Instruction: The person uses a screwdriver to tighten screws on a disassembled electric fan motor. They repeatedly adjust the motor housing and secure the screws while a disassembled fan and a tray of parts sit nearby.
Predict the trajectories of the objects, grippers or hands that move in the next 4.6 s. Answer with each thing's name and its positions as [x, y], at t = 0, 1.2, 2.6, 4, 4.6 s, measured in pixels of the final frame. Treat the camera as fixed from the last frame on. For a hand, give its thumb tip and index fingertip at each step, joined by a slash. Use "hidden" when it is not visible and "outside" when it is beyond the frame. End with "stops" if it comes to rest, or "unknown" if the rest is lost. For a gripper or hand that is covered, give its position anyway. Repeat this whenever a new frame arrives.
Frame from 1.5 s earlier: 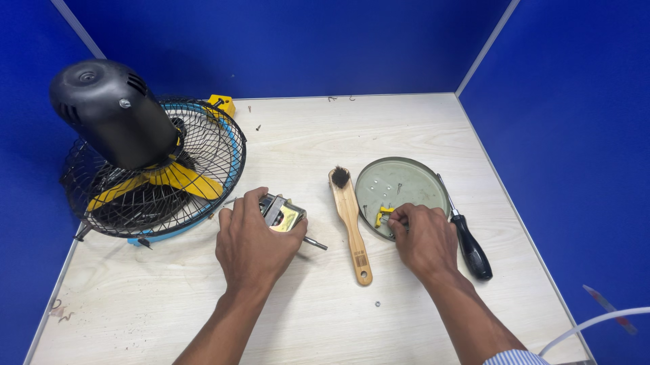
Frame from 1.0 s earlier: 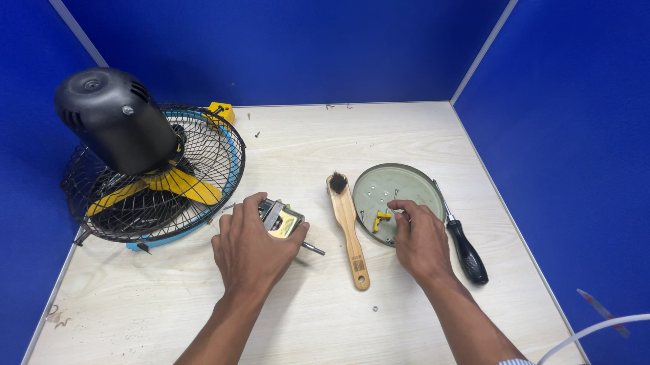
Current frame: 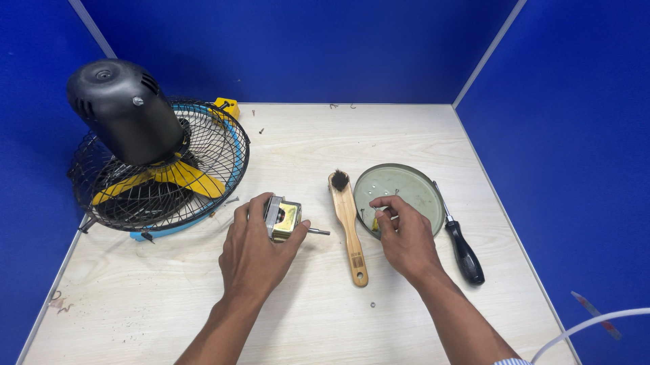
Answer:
metal fan motor with shaft: [282, 218] [273, 223] [280, 223] [274, 220] [260, 211]
left hand: [307, 230]/[269, 202] [300, 248]/[247, 199] [307, 241]/[276, 208] [286, 243]/[288, 202] [267, 246]/[260, 239]
right hand: [380, 215]/[373, 209] [308, 218]/[306, 208] [293, 212]/[300, 198] [290, 225]/[296, 209] [280, 223]/[282, 218]

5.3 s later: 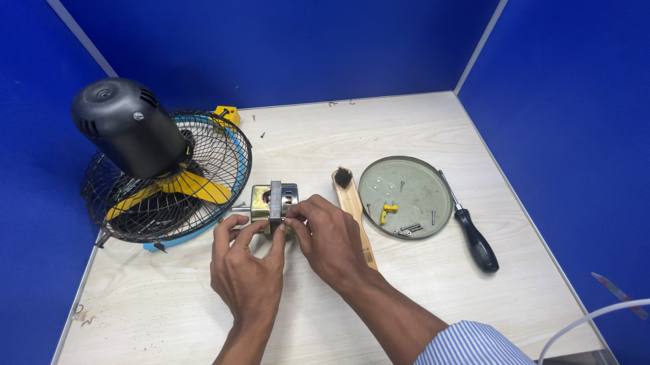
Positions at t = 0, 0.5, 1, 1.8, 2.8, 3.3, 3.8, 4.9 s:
right hand: [290, 222]/[292, 216] [405, 221]/[399, 218] [396, 233]/[401, 227] [397, 227]/[401, 222] [397, 224]/[398, 226] [363, 197]/[364, 196] [297, 228]/[297, 222] [295, 210]/[294, 205]

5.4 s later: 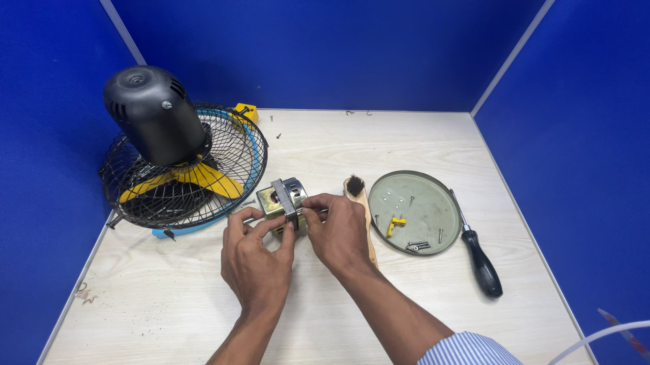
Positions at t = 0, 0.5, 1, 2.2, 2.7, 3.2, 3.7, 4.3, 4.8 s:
metal fan motor with shaft: [282, 204] [284, 201] [280, 203] [291, 213] [287, 233] [293, 254] stops
left hand: [292, 233]/[284, 224] [285, 229]/[280, 223] [287, 231]/[283, 224] [294, 225]/[296, 203] [302, 215]/[279, 195] [296, 216]/[262, 228] [288, 202]/[281, 202] [278, 187]/[286, 194] [281, 192]/[284, 204]
right hand: [306, 210]/[305, 203] [305, 209]/[305, 201] [305, 209]/[305, 202] [313, 204]/[311, 204] [312, 207]/[311, 204] [305, 205]/[305, 200] [295, 201]/[295, 196] [284, 193]/[281, 186] [284, 195]/[278, 195]

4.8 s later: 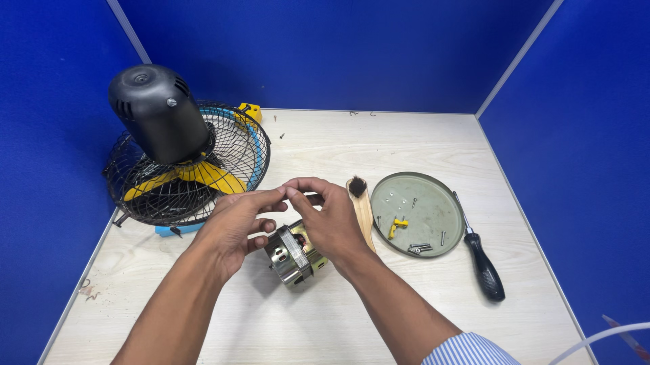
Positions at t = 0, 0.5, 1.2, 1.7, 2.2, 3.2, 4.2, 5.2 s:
metal fan motor with shaft: [296, 253] [296, 253] [293, 252] [293, 253] [290, 252] [288, 251] [288, 234] [287, 225]
left hand: [284, 190]/[287, 202] [249, 194]/[255, 203] [252, 229]/[253, 230] [266, 236]/[265, 240] [269, 226]/[265, 235] [302, 260]/[270, 236] [315, 252]/[274, 212] [308, 240]/[274, 201]
right hand: [287, 193]/[281, 193] [294, 200]/[291, 193] [282, 241]/[295, 221] [278, 243]/[293, 226] [276, 236]/[294, 223] [287, 226]/[300, 232] [337, 200]/[339, 205] [481, 266]/[489, 248]

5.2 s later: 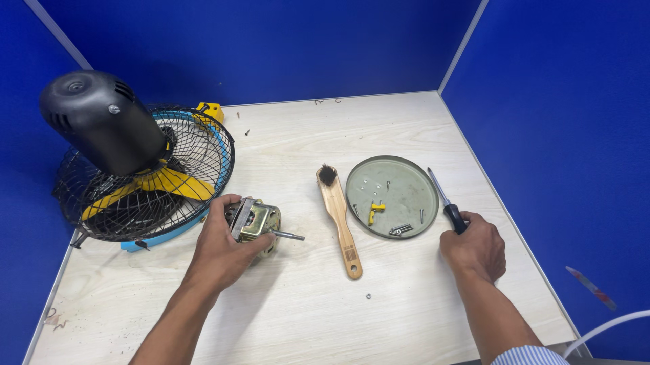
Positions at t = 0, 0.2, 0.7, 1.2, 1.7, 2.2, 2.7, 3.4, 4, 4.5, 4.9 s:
black-handled screwdriver: [455, 217] [457, 205] [340, 193] [314, 213] [332, 218] [329, 219] [330, 218] [337, 214] [333, 221] stops
right hand: [452, 240]/[458, 221] [450, 219]/[463, 205] [344, 207]/[342, 199] [318, 223]/[319, 218] [338, 230]/[338, 224] [334, 231]/[334, 221] [335, 233]/[334, 220] [343, 232]/[340, 217] [341, 238]/[336, 223] [336, 235]/[336, 222] [333, 232]/[335, 226]

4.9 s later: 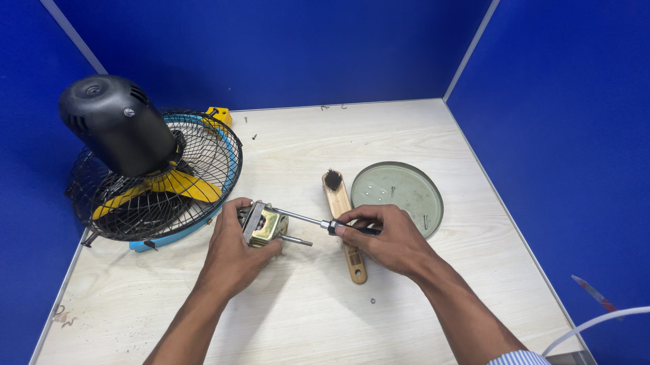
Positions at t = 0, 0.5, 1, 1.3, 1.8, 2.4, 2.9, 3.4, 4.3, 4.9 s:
left hand: [281, 248]/[248, 206] [282, 247]/[248, 204] [282, 247]/[248, 205] [282, 247]/[247, 204] [282, 245]/[249, 205] [261, 206]/[254, 206] [250, 204]/[251, 207] stops
right hand: [338, 237]/[339, 231] [341, 245]/[341, 231] [336, 239]/[339, 230] [337, 239]/[341, 236] [336, 239]/[340, 244] [334, 243]/[341, 234] [335, 242]/[340, 242] [332, 251]/[338, 241] stops

